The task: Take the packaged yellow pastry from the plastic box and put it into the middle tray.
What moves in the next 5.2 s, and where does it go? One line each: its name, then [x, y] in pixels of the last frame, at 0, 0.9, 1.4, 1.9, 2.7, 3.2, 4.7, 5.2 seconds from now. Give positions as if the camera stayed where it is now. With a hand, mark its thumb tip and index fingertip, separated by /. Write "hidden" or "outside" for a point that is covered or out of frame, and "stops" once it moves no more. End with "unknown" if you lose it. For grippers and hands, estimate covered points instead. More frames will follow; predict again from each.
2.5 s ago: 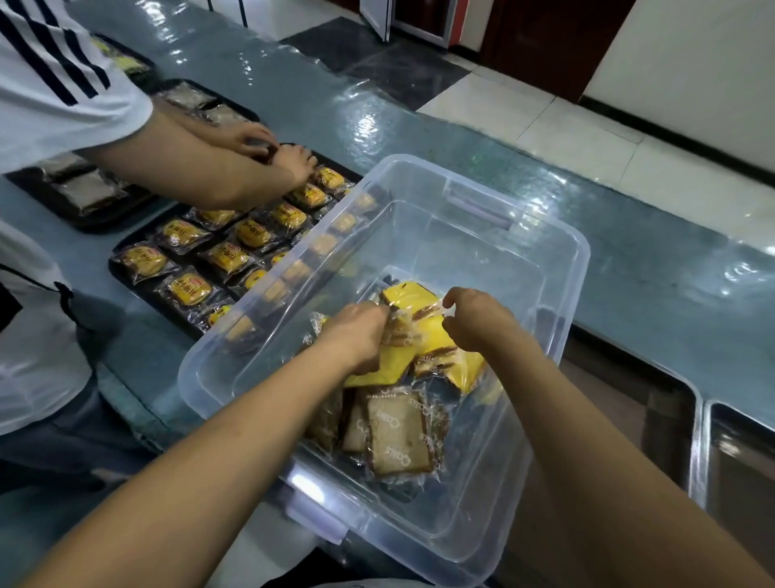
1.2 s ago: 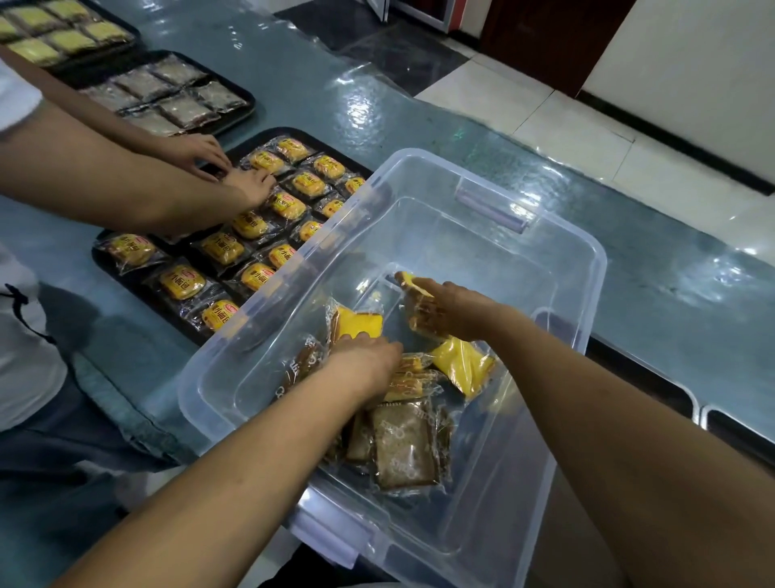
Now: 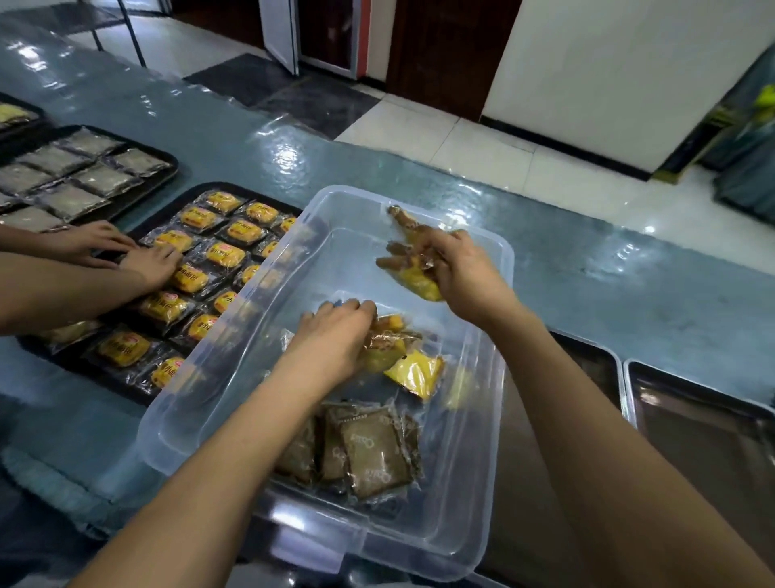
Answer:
bunch of packaged yellow pastries: [383, 342] [598, 358] [759, 492] [772, 568] [697, 564] [714, 581] [705, 575] [705, 575]
bunch of packaged yellow pastries: [414, 257] [692, 309] outside outside outside outside outside outside
left hand: [369, 349]/[369, 317] [583, 369]/[602, 332] [762, 513]/outside outside outside/[687, 539] outside/[725, 549] [495, 388]/[499, 374] [357, 340]/[365, 330]
right hand: [440, 261]/[419, 248] [743, 350]/[716, 314] outside outside outside outside [532, 361]/[530, 334] [422, 311]/[421, 294]

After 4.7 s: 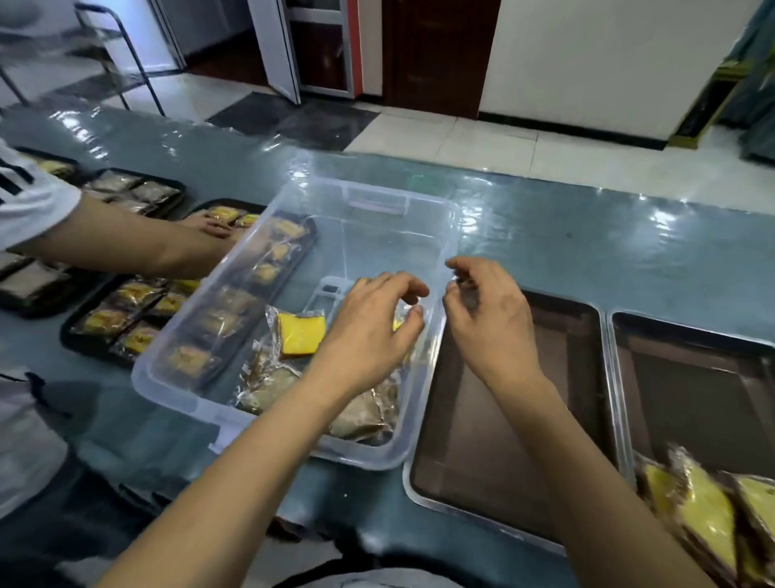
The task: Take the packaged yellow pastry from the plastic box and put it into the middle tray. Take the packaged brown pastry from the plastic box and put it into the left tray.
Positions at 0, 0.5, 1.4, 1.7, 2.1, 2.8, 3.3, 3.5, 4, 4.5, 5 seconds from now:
packaged yellow pastry: [299, 333] [299, 333] [305, 332] [304, 331] [304, 313] [345, 240] [487, 265] [562, 306] [716, 435] [734, 511] [761, 523]
packaged yellow pastry: [399, 339] [399, 339] [371, 331] [366, 335] [350, 301] [377, 221] [547, 265] [651, 324] outside outside outside
left hand: [411, 308]/[418, 298] [318, 299]/[326, 292] [288, 334]/[300, 323] [290, 329]/[303, 319] [286, 318]/[302, 306] [340, 271]/[347, 240] [464, 297]/[479, 264] [524, 336]/[548, 304] [679, 458]/[698, 428] [721, 540]/[706, 490] [709, 497]/[705, 473]
right hand: [449, 286]/[447, 264] [366, 264]/[367, 252] [389, 332]/[398, 315] [393, 335]/[395, 314] [375, 300]/[372, 283] [424, 242]/[419, 219] [570, 291]/[575, 262] [651, 349]/[659, 319] outside outside outside

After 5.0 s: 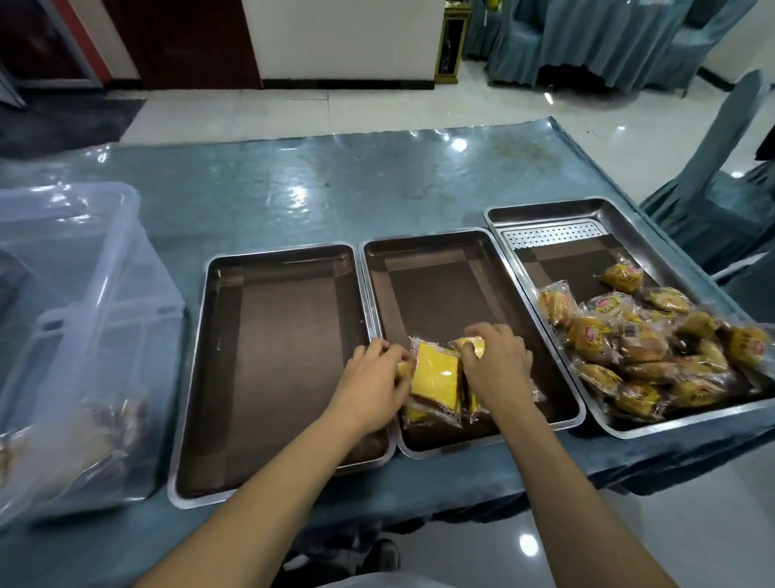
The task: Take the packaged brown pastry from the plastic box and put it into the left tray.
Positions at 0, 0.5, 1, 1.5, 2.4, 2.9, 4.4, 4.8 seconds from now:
packaged yellow pastry: [473, 354] [503, 363] stops
bunch of packaged brown pastries: outside outside outside outside outside outside [206, 347] [237, 435]
bunch of packaged brown pastries: [75, 449] [75, 449] [75, 449] [75, 449] [49, 446] [21, 390] [280, 345] [314, 415]
left hand: [405, 373]/[406, 354] [247, 336]/[251, 316] outside outside outside outside [204, 363]/[199, 329] [238, 443]/[239, 409]
right hand: [464, 342]/[463, 330] [288, 298]/[277, 278] [1, 314]/outside [10, 450]/[29, 386] [47, 447]/[73, 411] [25, 392]/[50, 357] [304, 361]/[312, 331] [326, 416]/[322, 379]

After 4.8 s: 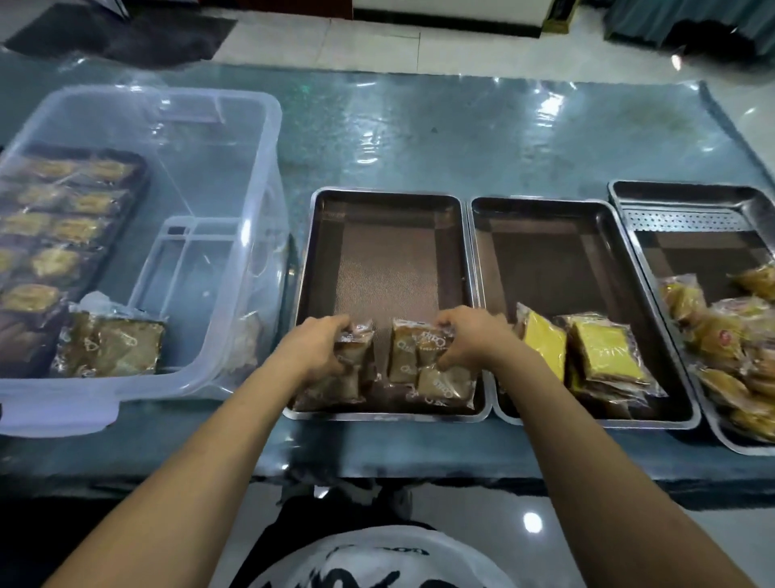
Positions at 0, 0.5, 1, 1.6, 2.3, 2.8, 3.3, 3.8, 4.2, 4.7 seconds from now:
bunch of packaged brown pastries: [429, 361] [419, 346] [401, 336] stops
packaged brown pastry: [125, 348] [125, 348] [125, 348] [125, 348] [125, 359] [137, 357] [125, 326] [83, 244] [51, 179] [266, 219]
packaged brown pastry: [243, 342] [243, 342] [243, 342] [243, 342] [222, 347] [229, 354] [203, 323] [152, 229] [158, 167] [368, 214]
left hand: [348, 372]/[349, 341] [350, 359]/[339, 314] [345, 301]/[354, 282] [164, 237]/[173, 215] [130, 323]/[131, 302] [115, 327]/[131, 303] [111, 298]/[127, 290] [74, 235]/[69, 223] [57, 150]/[46, 138] [287, 194]/[290, 183]
right hand: [436, 365]/[432, 328] [423, 346]/[429, 303] [382, 262]/[382, 243] [188, 169]/[186, 152] [207, 336]/[219, 320] [222, 342]/[236, 325] [193, 301]/[190, 288] [154, 204]/[152, 182] [165, 127]/[176, 94] [373, 172]/[395, 142]

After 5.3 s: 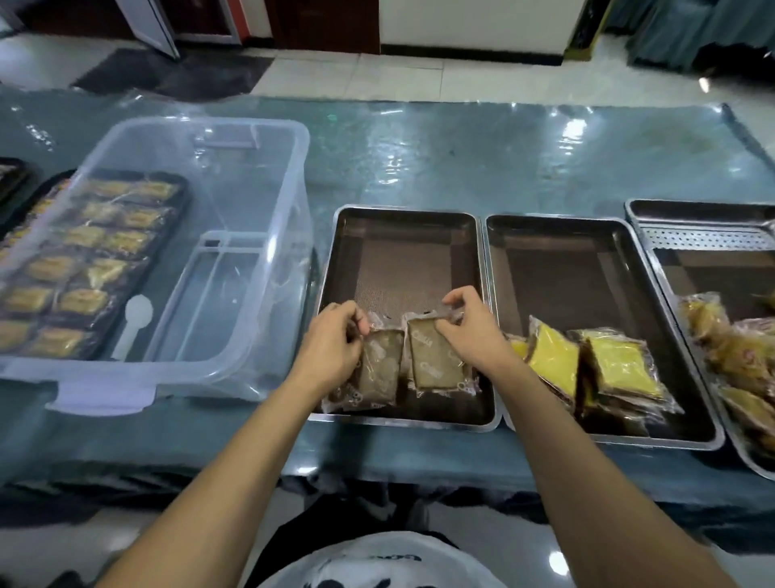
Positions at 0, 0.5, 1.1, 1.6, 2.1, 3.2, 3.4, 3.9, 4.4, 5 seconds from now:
packaged brown pastry: [379, 364] [373, 361] [360, 342] [359, 322] [369, 299] [433, 250] [439, 243] stops
packaged brown pastry: hidden hidden hidden [319, 344] [319, 344] [319, 344] [319, 344] [319, 344] [329, 345] [343, 339]
left hand: [350, 341]/[365, 335] [345, 344]/[349, 336] [347, 369]/[355, 353] [362, 365]/[356, 347] [372, 325]/[360, 310] [434, 278]/[428, 254] [438, 272]/[433, 247] [421, 281]/[425, 259] [343, 386]/[341, 360] [356, 396]/[343, 366]
right hand: [439, 321]/[445, 302] [446, 335]/[447, 309] [376, 361]/[364, 343] [380, 343]/[371, 324] [385, 317]/[377, 300] [446, 284]/[451, 265] [451, 276]/[457, 257] [445, 270]/[448, 246] [374, 334]/[356, 313] [381, 352]/[364, 333]

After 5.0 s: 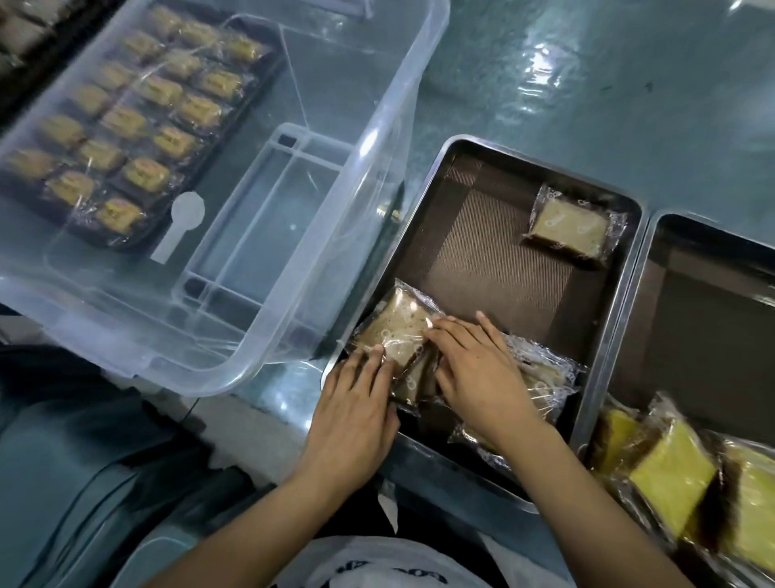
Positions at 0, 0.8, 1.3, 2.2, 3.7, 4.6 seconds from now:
packaged brown pastry: [397, 327] [455, 271] [469, 265] [483, 189] stops
packaged brown pastry: hidden hidden hidden hidden [411, 318] [539, 278]
left hand: [390, 408]/[387, 362] [452, 331]/[464, 290] [451, 305]/[454, 267] [470, 230]/[466, 196] [416, 385]/[409, 347] [523, 300]/[523, 284]
right hand: [438, 365]/[426, 330] [471, 323]/[469, 295] [472, 310]/[479, 283] [487, 236]/[504, 201] [440, 342]/[433, 313] [552, 318]/[547, 307]

